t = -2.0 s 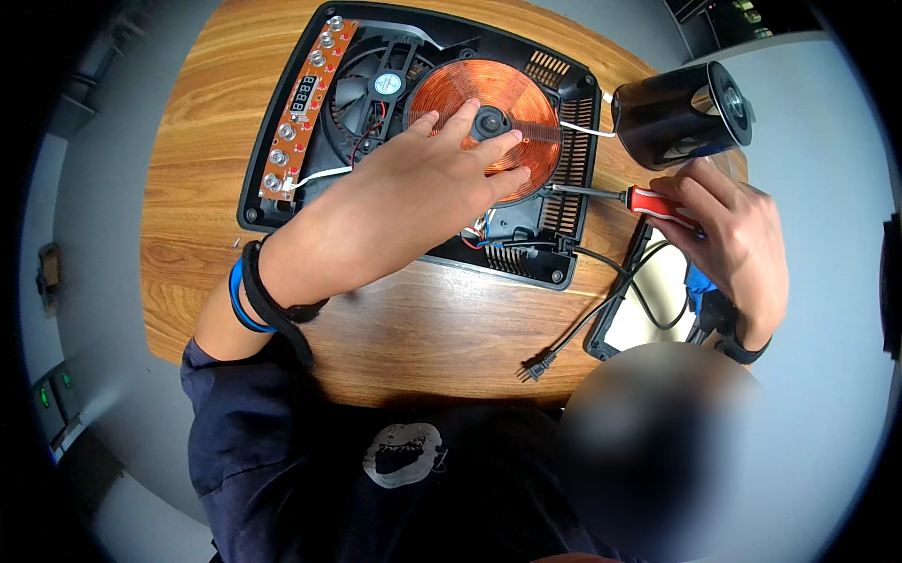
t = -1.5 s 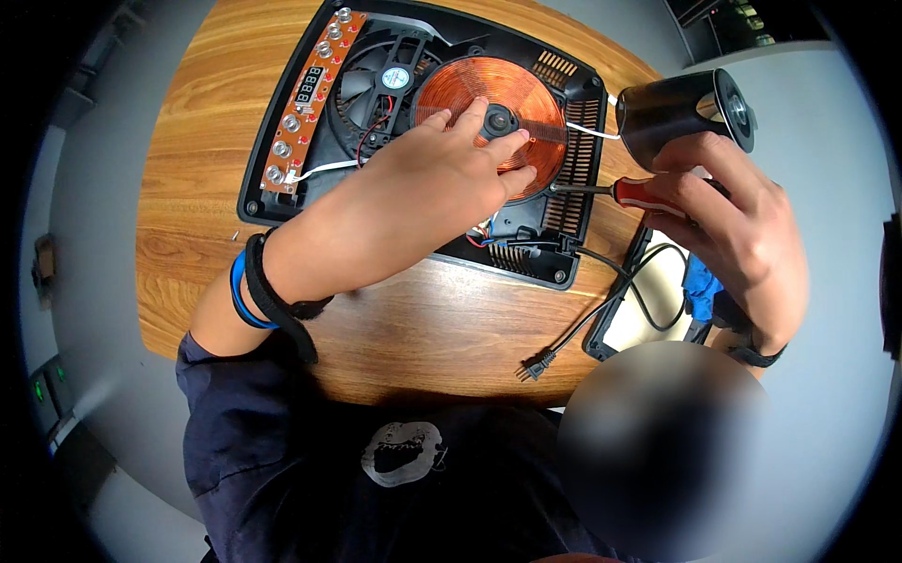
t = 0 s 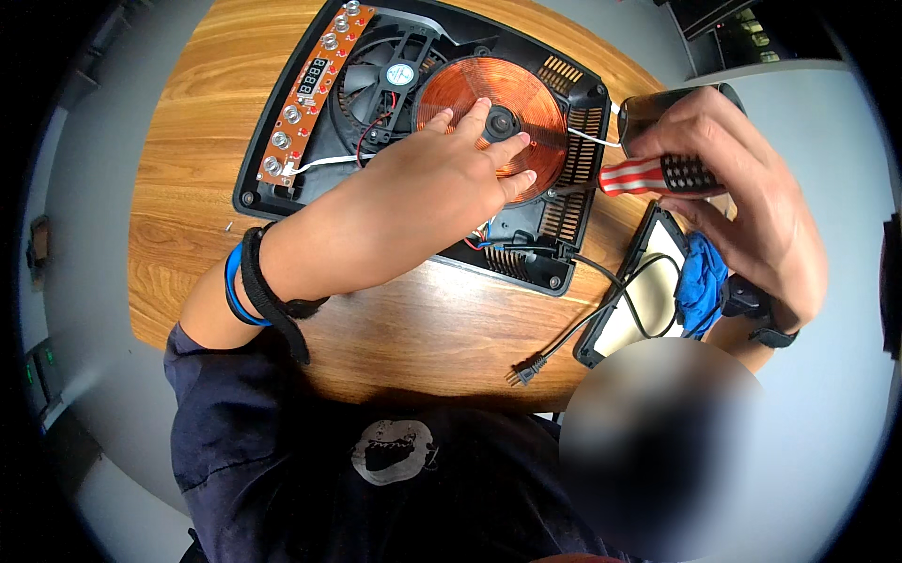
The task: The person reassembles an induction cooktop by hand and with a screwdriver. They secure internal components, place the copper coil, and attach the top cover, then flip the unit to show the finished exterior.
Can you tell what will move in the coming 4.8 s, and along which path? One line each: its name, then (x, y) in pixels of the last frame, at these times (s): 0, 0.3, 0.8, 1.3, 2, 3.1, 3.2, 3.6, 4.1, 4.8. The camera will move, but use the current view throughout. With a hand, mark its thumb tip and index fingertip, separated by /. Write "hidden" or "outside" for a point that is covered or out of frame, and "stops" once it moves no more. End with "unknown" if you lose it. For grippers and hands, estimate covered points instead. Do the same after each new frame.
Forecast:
flag-patterned screwdriver: (629, 177) (637, 178) (641, 185) (639, 186) (637, 197) (666, 203) (656, 207) (612, 196) stops
left hand: (466, 193)/(520, 167) (468, 193)/(521, 166) (467, 192)/(521, 167) (468, 194)/(520, 166) (468, 191)/(519, 167) (463, 190)/(523, 165) (461, 189)/(522, 166) (445, 193)/(518, 170) (462, 291)/(510, 248) (502, 257)/(536, 238)
right hand: (661, 197)/(654, 136) (649, 188)/(657, 136) (662, 187)/(669, 144) (667, 202)/(662, 139) (668, 226)/(660, 188) (675, 233)/(687, 219) (668, 237)/(677, 224) (617, 258)/(621, 235) (634, 270)/(644, 242) (593, 280)/(586, 259)

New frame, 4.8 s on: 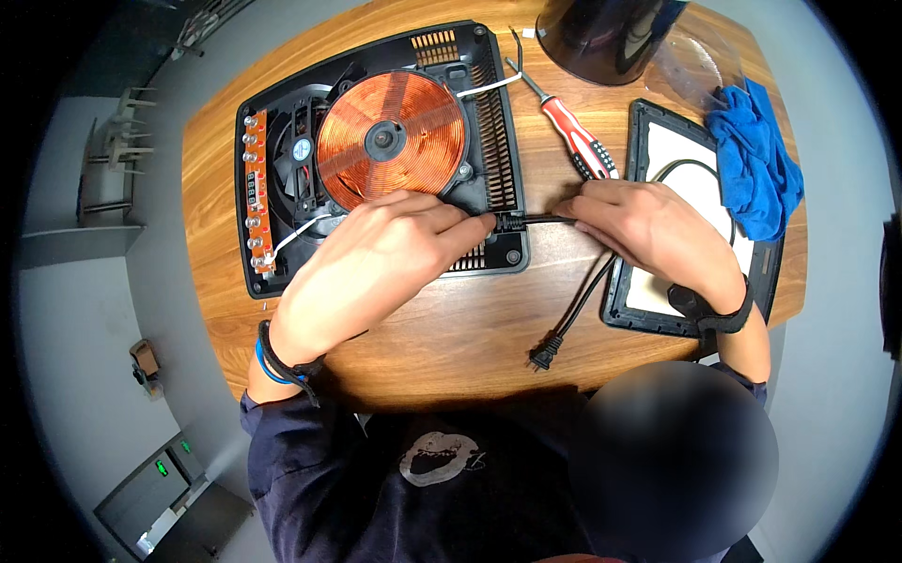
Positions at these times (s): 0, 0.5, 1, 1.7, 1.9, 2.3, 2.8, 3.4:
black cooktop top cover with cream underside: (693, 229) (693, 229) (693, 229) (693, 229) (693, 229) (693, 229) (703, 234) (714, 236)
blue cloth: (755, 158) (755, 158) (755, 140) (796, 163) (802, 168) stops
left hand: (446, 255)/(481, 219) (435, 260)/(496, 224) (445, 264)/(500, 230) (503, 305)/(563, 284) (521, 298)/(580, 280) (543, 279)/(612, 263) (573, 255)/(621, 237) (565, 239)/(611, 211)
right hand: (591, 229)/(573, 210) (631, 203)/(619, 180) (745, 192)/(739, 162) (771, 203)/(782, 200) (758, 225)/(774, 196) (763, 261)/(784, 231) (774, 266)/(778, 258) (795, 264)/(799, 244)

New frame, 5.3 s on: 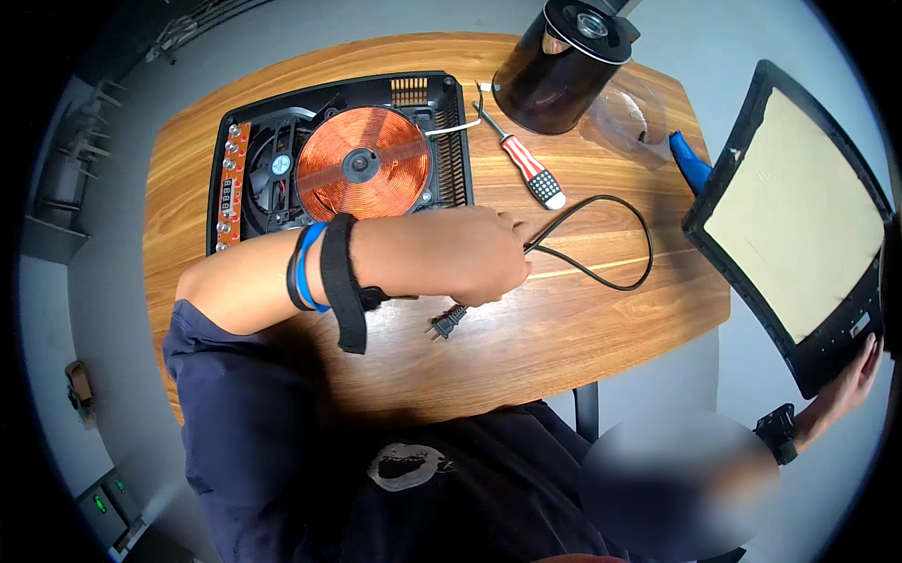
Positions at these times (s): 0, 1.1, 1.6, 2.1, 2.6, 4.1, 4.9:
black cooktop top cover with cream underside: (801, 232) (388, 184) (338, 181) (334, 189) (341, 192) (320, 206) (322, 207)
left hand: (497, 283)/(521, 253) (277, 215)/(268, 165) (205, 214)/(200, 181) (206, 209)/(203, 186) (202, 222)/(197, 191) (206, 224)/(182, 205) (212, 225)/(184, 204)
right hand: (869, 343)/(879, 333) (643, 163)/(645, 140) (523, 149)/(519, 119) (492, 167)/(486, 128) (559, 138)/(548, 143) (636, 120)/(637, 116) (632, 138)/(633, 134)

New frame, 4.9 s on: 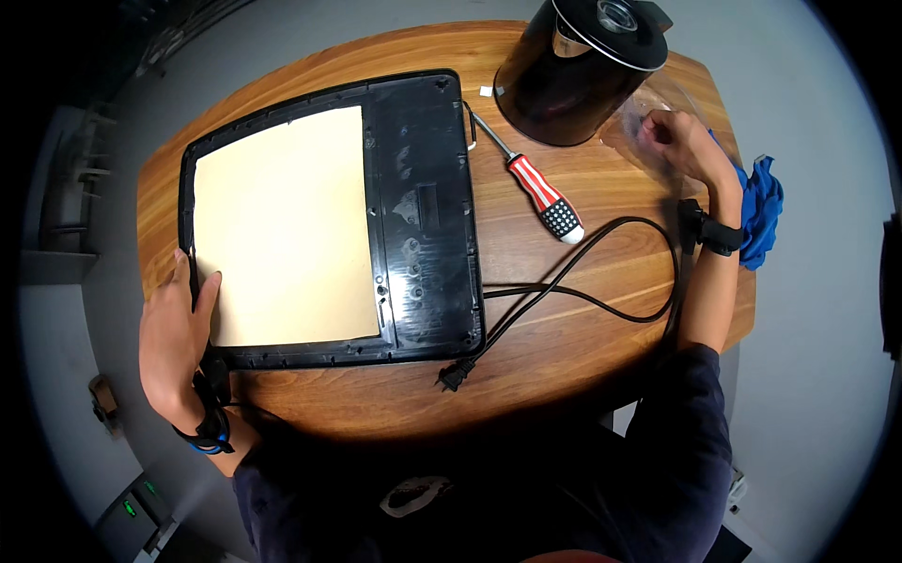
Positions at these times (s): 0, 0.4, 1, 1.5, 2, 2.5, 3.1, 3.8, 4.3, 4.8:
small dark screw: hidden hidden hidden hidden (648, 121) (624, 180) (598, 173) hidden hidden hidden
left hand: (209, 275)/(178, 253) (211, 274)/(176, 253) (210, 275)/(178, 254) (210, 274)/(178, 253) (210, 275)/(179, 251) (212, 272)/(181, 251) (211, 270)/(180, 247) (213, 280)/(186, 247) (195, 245)/(187, 213) (199, 233)/(193, 205)
right hand: (651, 140)/(651, 135) (658, 140)/(657, 133) (652, 143)/(649, 131) (653, 136)/(653, 129) (651, 128)/(659, 124) (629, 185)/(627, 171) (599, 179)/(597, 166) (599, 169)/(603, 160) (487, 176)/(492, 186) (471, 181)/(495, 191)

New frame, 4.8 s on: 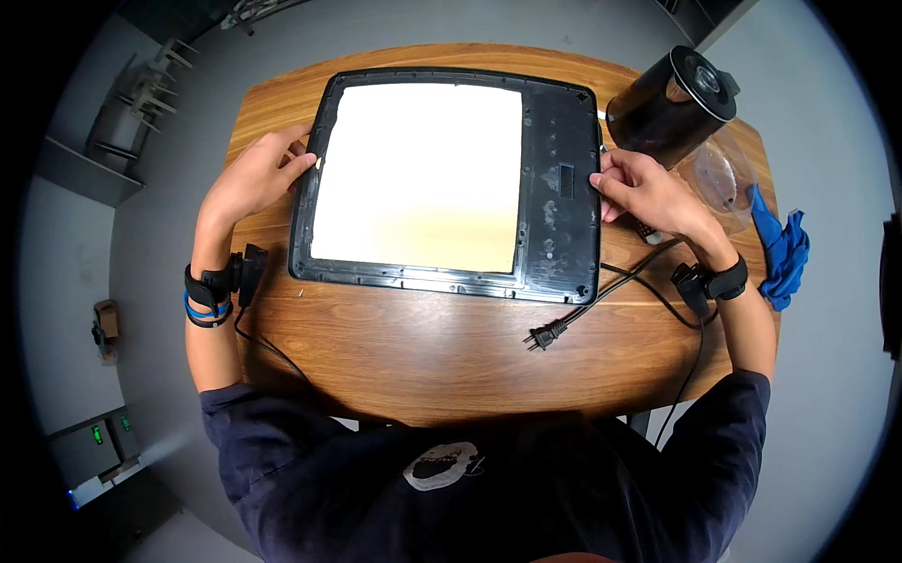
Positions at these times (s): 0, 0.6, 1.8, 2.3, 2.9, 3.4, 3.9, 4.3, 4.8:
black cooktop top cover with cream underside: (451, 180) (472, 155) (468, 14) (446, 112) (449, 166) (454, 171) (457, 169) (449, 171) (446, 170)
left hand: (313, 155)/(309, 130) (300, 143)/(300, 107) (248, 74)/(239, 60) (271, 122)/(262, 118) (296, 172)/(294, 154) (299, 180)/(313, 143) (349, 190)/(371, 120) (534, 81)/(542, 52) (549, 75)/(535, 71)
right hand: (586, 177)/(599, 191) (633, 148)/(623, 141) (678, 93)/(678, 73) (625, 145)/(633, 130) (594, 195)/(607, 181) (598, 205)/(589, 175) (601, 211)/(591, 158) (613, 191)/(598, 162) (601, 146)/(585, 126)

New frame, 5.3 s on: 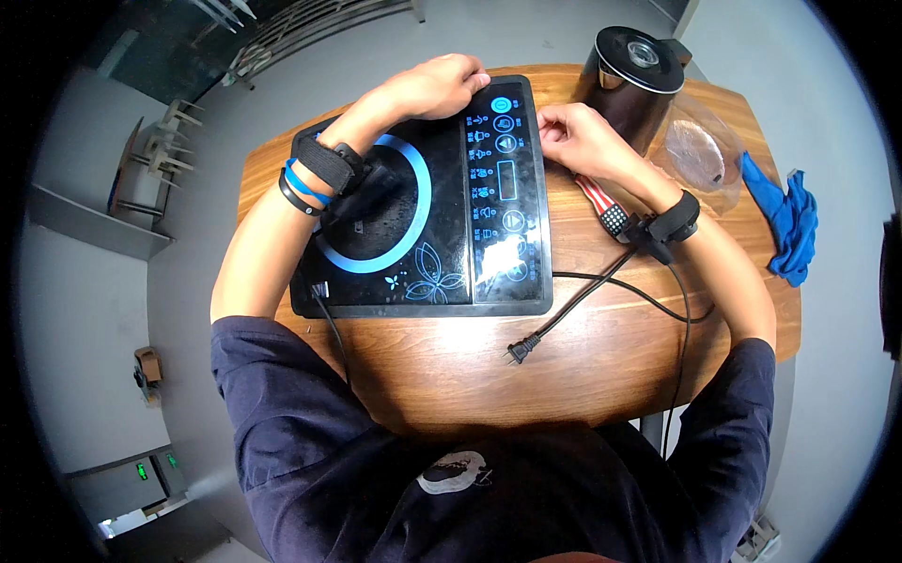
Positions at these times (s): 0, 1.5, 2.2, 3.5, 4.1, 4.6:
black cooktop top cover with cream underside: (417, 198) (418, 211) (407, 175) (414, 236) (415, 238) (473, 252)
left hand: (488, 76)/(477, 79) (331, 146)/(330, 124) (284, 135)/(289, 114) (275, 211)/(287, 214) (275, 228)/(287, 242) (265, 213)/(286, 215)
right hand: (533, 143)/(529, 138) (557, 219)/(548, 178) (557, 154)/(550, 109) (573, 104)/(541, 94) (580, 108)/(558, 113) (558, 102)/(543, 118)

